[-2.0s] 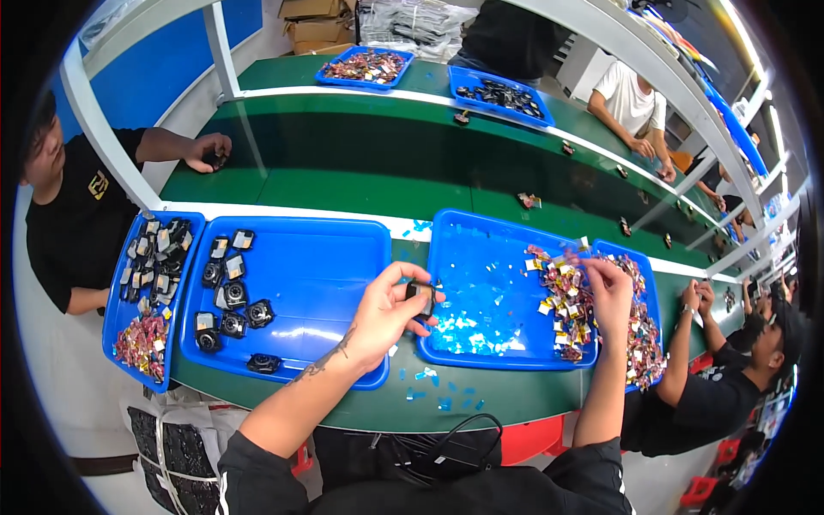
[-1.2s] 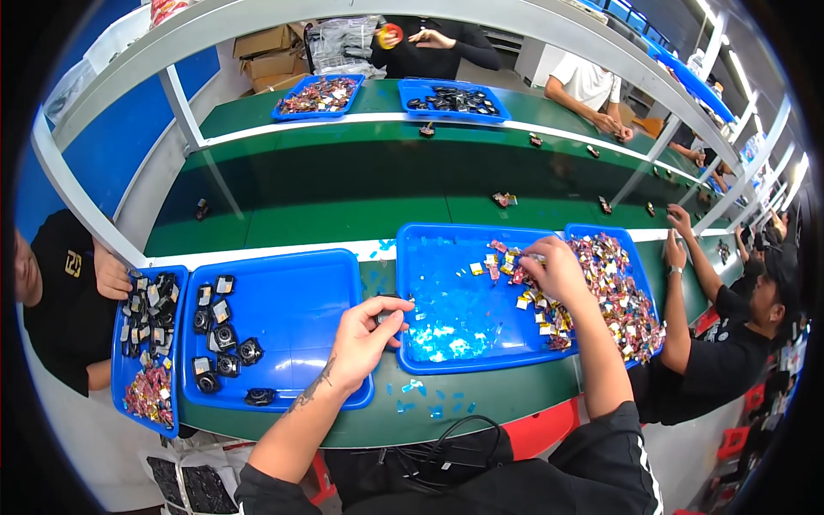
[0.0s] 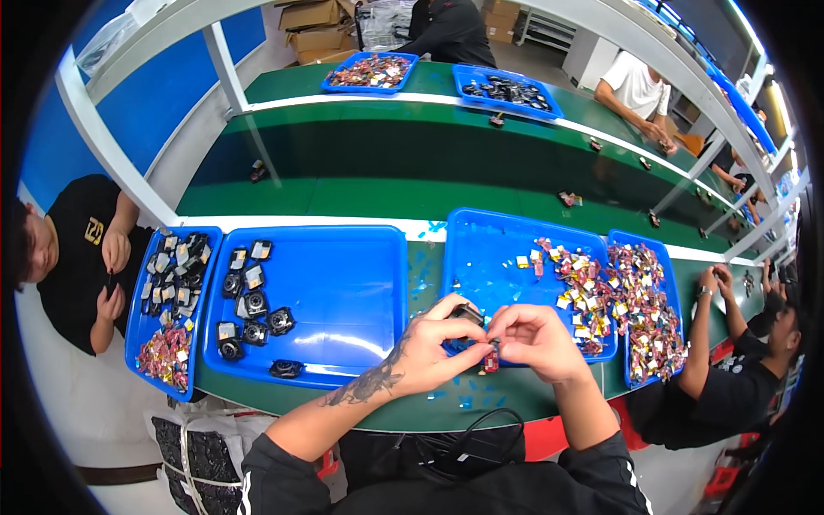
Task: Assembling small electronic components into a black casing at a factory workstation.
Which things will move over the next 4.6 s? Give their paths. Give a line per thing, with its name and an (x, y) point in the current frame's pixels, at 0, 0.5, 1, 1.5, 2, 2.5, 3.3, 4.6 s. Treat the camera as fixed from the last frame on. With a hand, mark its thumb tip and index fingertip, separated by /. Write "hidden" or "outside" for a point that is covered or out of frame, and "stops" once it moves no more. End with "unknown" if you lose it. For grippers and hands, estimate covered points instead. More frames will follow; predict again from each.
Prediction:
black plastic casing: (467, 315) (474, 340) (475, 336) (456, 308) (469, 298) (475, 297) (475, 313) (482, 308)
small red circuit board with wired battery: (491, 360) (490, 351) (493, 347) (478, 335) (477, 329) (479, 331) (489, 314) (495, 318)
left hand: (485, 351)/(483, 339) (483, 358)/(484, 349) (477, 352)/(478, 345) (474, 327)/(474, 319) (464, 317)/(469, 282) (470, 325)/(475, 287) (457, 318)/(473, 278) (468, 339)/(483, 309)
right hand: (494, 352)/(494, 340) (500, 344)/(496, 351) (491, 338)/(489, 346) (483, 321)/(477, 312) (481, 312)/(477, 299) (476, 314)/(481, 308) (491, 324)/(492, 316) (484, 330)/(502, 313)

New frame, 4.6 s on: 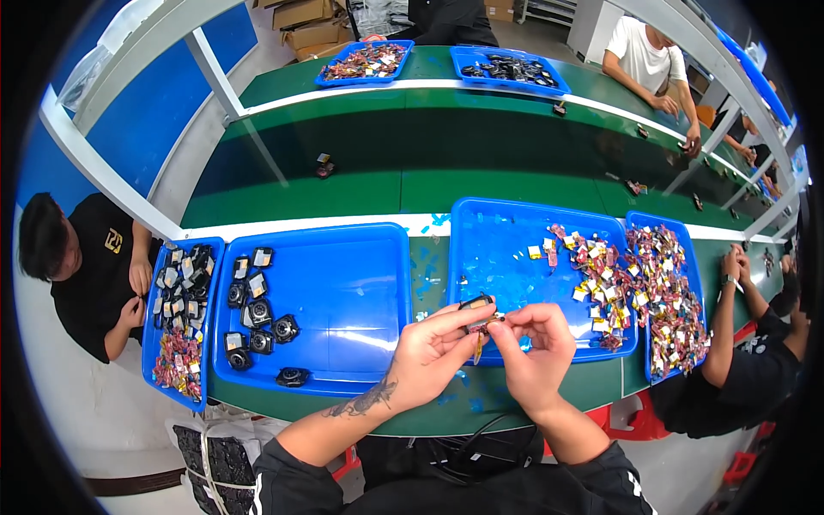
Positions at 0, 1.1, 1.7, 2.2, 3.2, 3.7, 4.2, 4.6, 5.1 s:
black plastic casing: (478, 313) (563, 184) stops
black plastic casing: (285, 328) (285, 324) (452, 284) (459, 298) (436, 291) (456, 318) (477, 304) (477, 305) (477, 311)
small red circuit board with wired battery: (487, 330) (560, 181) stops
small red circuit board with wired battery: (550, 252) (550, 252) (562, 249) (496, 321) (497, 309) (474, 327) (480, 326) (476, 335) (474, 339)
left hand: (473, 339)/(488, 306) (292, 340)/(282, 312) (440, 282)/(461, 251) (490, 334)/(489, 318) (447, 301)/(432, 252) (462, 330)/(467, 298) (466, 322)/(472, 287) (465, 329)/(477, 290) (469, 331)/(480, 296)
right hand: (490, 329)/(509, 310) (522, 167)/(537, 151) (561, 262)/(563, 257) (504, 320)/(503, 314) (517, 305)/(514, 296) (481, 335)/(480, 325) (487, 326)/(488, 314) (484, 323)/(486, 315) (484, 325)/(495, 321)

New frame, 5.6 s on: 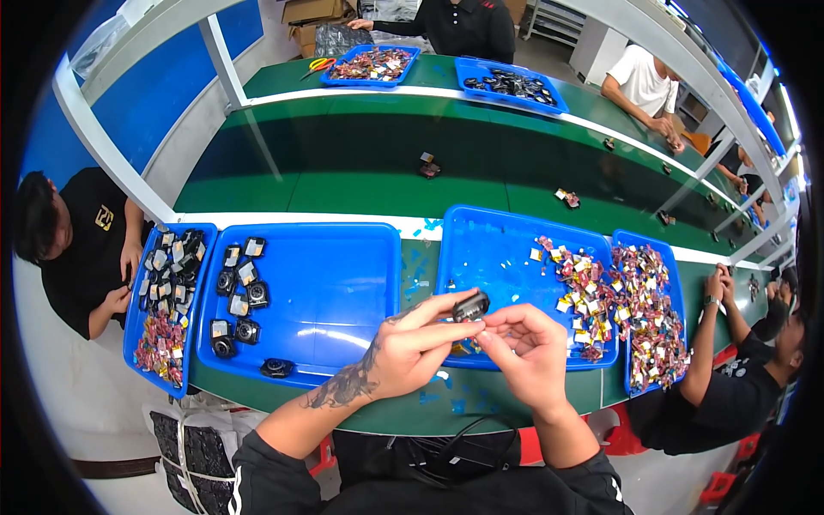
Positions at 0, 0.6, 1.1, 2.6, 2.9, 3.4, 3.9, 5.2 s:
black plastic casing: (470, 306) (464, 325) (473, 308) (558, 194) stops
black plastic casing: (257, 294) (257, 294) (257, 294) (428, 270) (432, 284) (438, 282) (439, 301) (444, 327)
small red circuit board with wired battery: (471, 340) (479, 336) (476, 325) (558, 190) stops
small red circuit board with wired battery: (545, 246) (545, 246) (545, 246) (543, 247) (559, 258) (478, 319) (474, 320) (475, 333)
left hand: (451, 328)/(475, 314) (463, 342)/(468, 333) (466, 332)/(476, 303) (389, 248)/(421, 258) (430, 280)/(438, 260) (456, 309)/(469, 302) (464, 326)/(464, 319) (440, 329)/(436, 327)
right hand: (482, 335)/(484, 320) (491, 339)/(489, 327) (482, 324)/(495, 304) (542, 265)/(543, 252) (566, 244)/(565, 246) (487, 309)/(485, 304) (482, 310)/(480, 306) (455, 306)/(453, 312)

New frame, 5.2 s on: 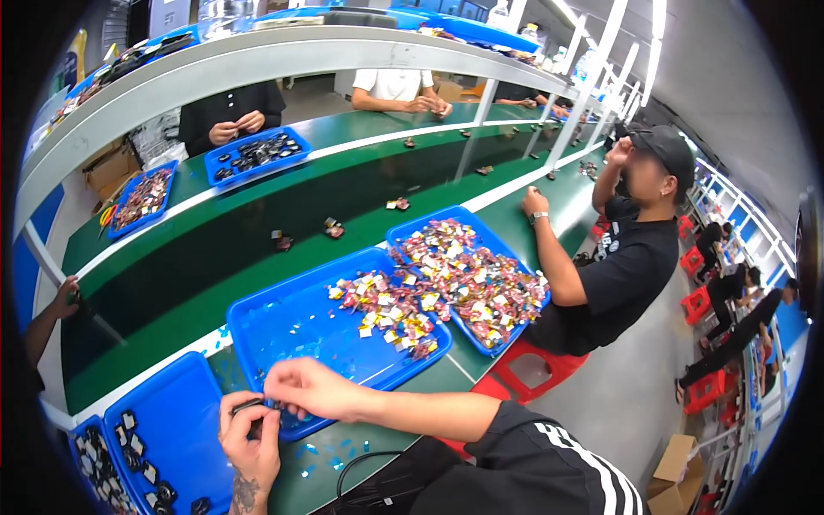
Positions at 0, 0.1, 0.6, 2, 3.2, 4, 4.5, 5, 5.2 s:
black plastic casing: (254, 415) (239, 417) (247, 396) (227, 405) (255, 386) (263, 389) (263, 400) (238, 390) (254, 394)
small red circuit board with wired battery: (278, 407) (278, 406) (277, 402) (264, 435) (259, 408) (271, 418) (268, 420) (264, 406) (275, 409)
left hand: (272, 413)/(267, 413) (263, 406)/(259, 405) (264, 397)/(256, 382) (228, 404)/(208, 375) (250, 403)/(243, 377) (261, 412)/(255, 384) (261, 420)/(252, 393) (231, 406)/(222, 380) (264, 414)/(266, 395)
right hand: (271, 389)/(274, 394) (295, 368)/(285, 351) (271, 390)/(264, 378) (254, 420)/(248, 416) (260, 400)/(259, 393) (263, 401)/(264, 399) (261, 412)/(267, 410) (276, 412)/(272, 401) (282, 406)/(278, 397)

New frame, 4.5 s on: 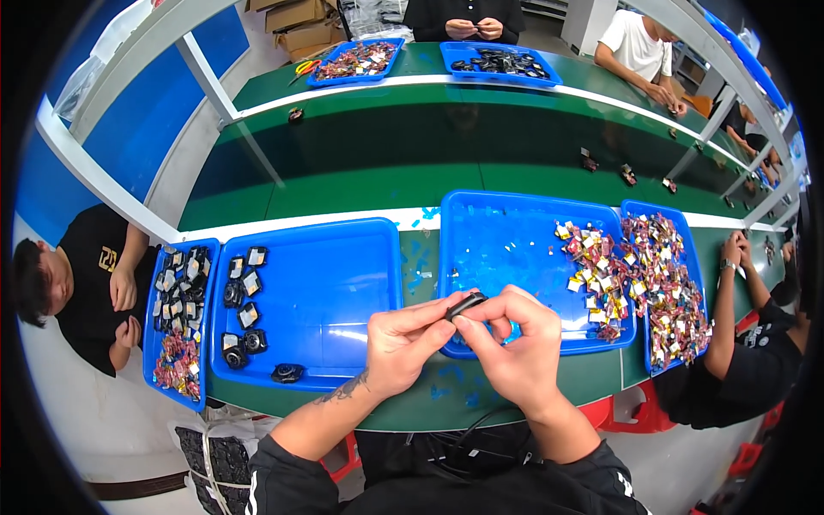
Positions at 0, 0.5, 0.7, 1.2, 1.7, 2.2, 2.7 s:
black plastic casing: (465, 305) (450, 283) (461, 294) (453, 304) (461, 298) stops
small red circuit board with wired battery: (463, 330) (466, 312) (475, 321) (475, 326) (478, 324) (476, 321) (467, 323)
left hand: (448, 325)/(456, 291) (429, 296)/(437, 263) (455, 319)/(479, 303) (453, 322)/(468, 306) (460, 326)/(470, 291) (458, 324)/(466, 286) (461, 318)/(464, 278)
right hand: (460, 318)/(471, 319) (475, 325)/(479, 312) (488, 323)/(489, 311) (487, 325)/(489, 316) (483, 318)/(499, 294) (476, 311)/(497, 312) (470, 314)/(488, 285)

